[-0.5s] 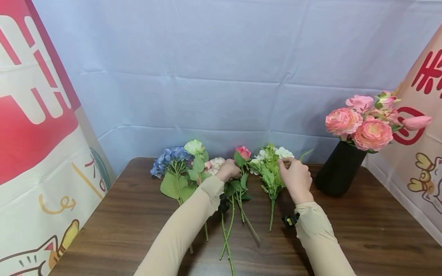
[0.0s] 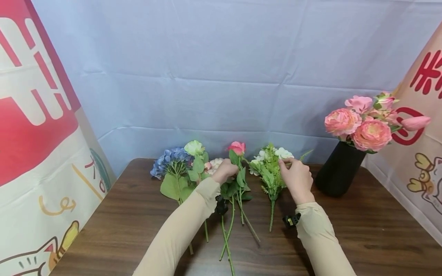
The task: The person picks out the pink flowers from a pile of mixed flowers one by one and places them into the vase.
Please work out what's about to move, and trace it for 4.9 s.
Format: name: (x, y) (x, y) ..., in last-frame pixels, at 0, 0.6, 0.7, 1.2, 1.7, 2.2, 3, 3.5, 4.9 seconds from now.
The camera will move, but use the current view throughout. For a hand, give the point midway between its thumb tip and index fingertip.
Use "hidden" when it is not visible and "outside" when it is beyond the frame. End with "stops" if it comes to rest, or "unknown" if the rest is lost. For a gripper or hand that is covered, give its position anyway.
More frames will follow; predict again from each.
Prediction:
large coral-pink rose: (237, 159) (234, 156) (234, 155) (231, 153) (225, 148) (221, 143) (223, 138) (225, 138) (231, 141)
left hand: (238, 170) (243, 163) (244, 163) (242, 159) (238, 151) (234, 145) (237, 138) (240, 137) (246, 140)
right hand: (284, 160) (283, 160) (282, 161) (277, 158) (276, 153) (272, 147) (260, 142) (251, 148) (253, 150)

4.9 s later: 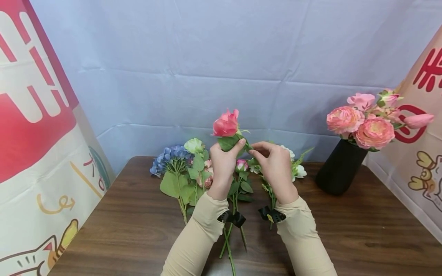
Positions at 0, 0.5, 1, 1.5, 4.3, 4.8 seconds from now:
large coral-pink rose: (231, 140) (242, 140) (248, 140) (266, 134) hidden hidden
left hand: (247, 139) (229, 132) (204, 138) (194, 142) (152, 158) (148, 161)
right hand: (254, 149) (262, 144) (267, 141) (282, 136) unknown

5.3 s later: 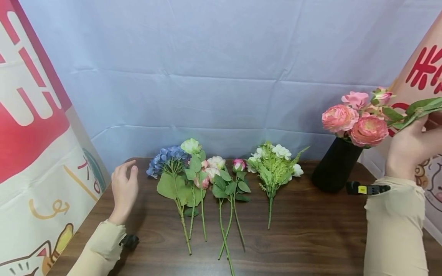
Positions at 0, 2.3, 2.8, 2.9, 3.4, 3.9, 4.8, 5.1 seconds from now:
large coral-pink rose: (425, 108) (411, 113) (407, 114) (408, 113) (404, 107) (405, 113) (401, 116) (397, 118)
right hand: (438, 105) (418, 110) (409, 113) (408, 113) (401, 112) (397, 116) (392, 127) (390, 132)

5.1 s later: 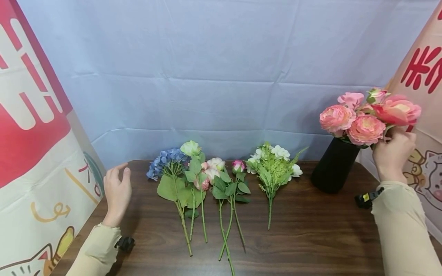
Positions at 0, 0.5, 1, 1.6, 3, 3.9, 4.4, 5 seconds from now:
large coral-pink rose: (394, 117) (393, 121) (394, 123) stops
left hand: (132, 167) (132, 166) (132, 166) (131, 166) (172, 151) (207, 148) (223, 155) (239, 167)
right hand: (387, 131) (385, 137) (384, 141) (385, 144) (382, 133) (310, 144) (293, 150) (283, 153)

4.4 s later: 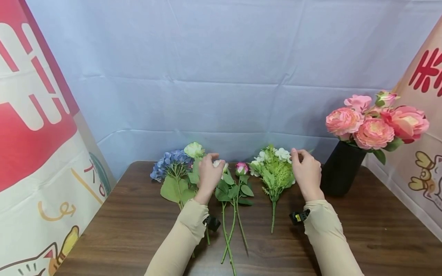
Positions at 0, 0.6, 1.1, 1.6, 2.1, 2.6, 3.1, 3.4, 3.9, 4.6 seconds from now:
small magenta rose: (240, 181) (240, 181) (240, 181) (241, 180) (239, 177) (236, 168) (233, 159) (229, 152) (227, 147) (226, 144)
left hand: (227, 157) (242, 169) (247, 180) (247, 182) (245, 180) (242, 168) (238, 158) (235, 154) (232, 147) (233, 145)
right hand: (297, 152) (287, 155) (282, 154) (281, 155) (277, 155) (272, 152) (256, 158) (251, 160) stops

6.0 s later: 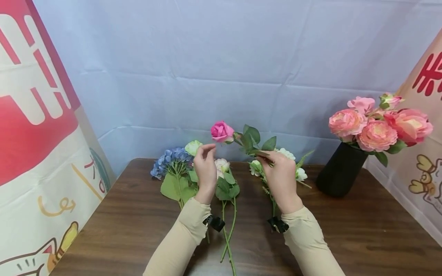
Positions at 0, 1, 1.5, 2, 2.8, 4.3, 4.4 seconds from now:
small magenta rose: (240, 139) (267, 124) (284, 118) (303, 115) (380, 95) (407, 110) (406, 108)
left hand: (220, 146) (186, 153) (176, 157) (165, 159) (162, 158) stops
right hand: (261, 155) (290, 136) (306, 132) (323, 129) (366, 117) (384, 118) (384, 118)

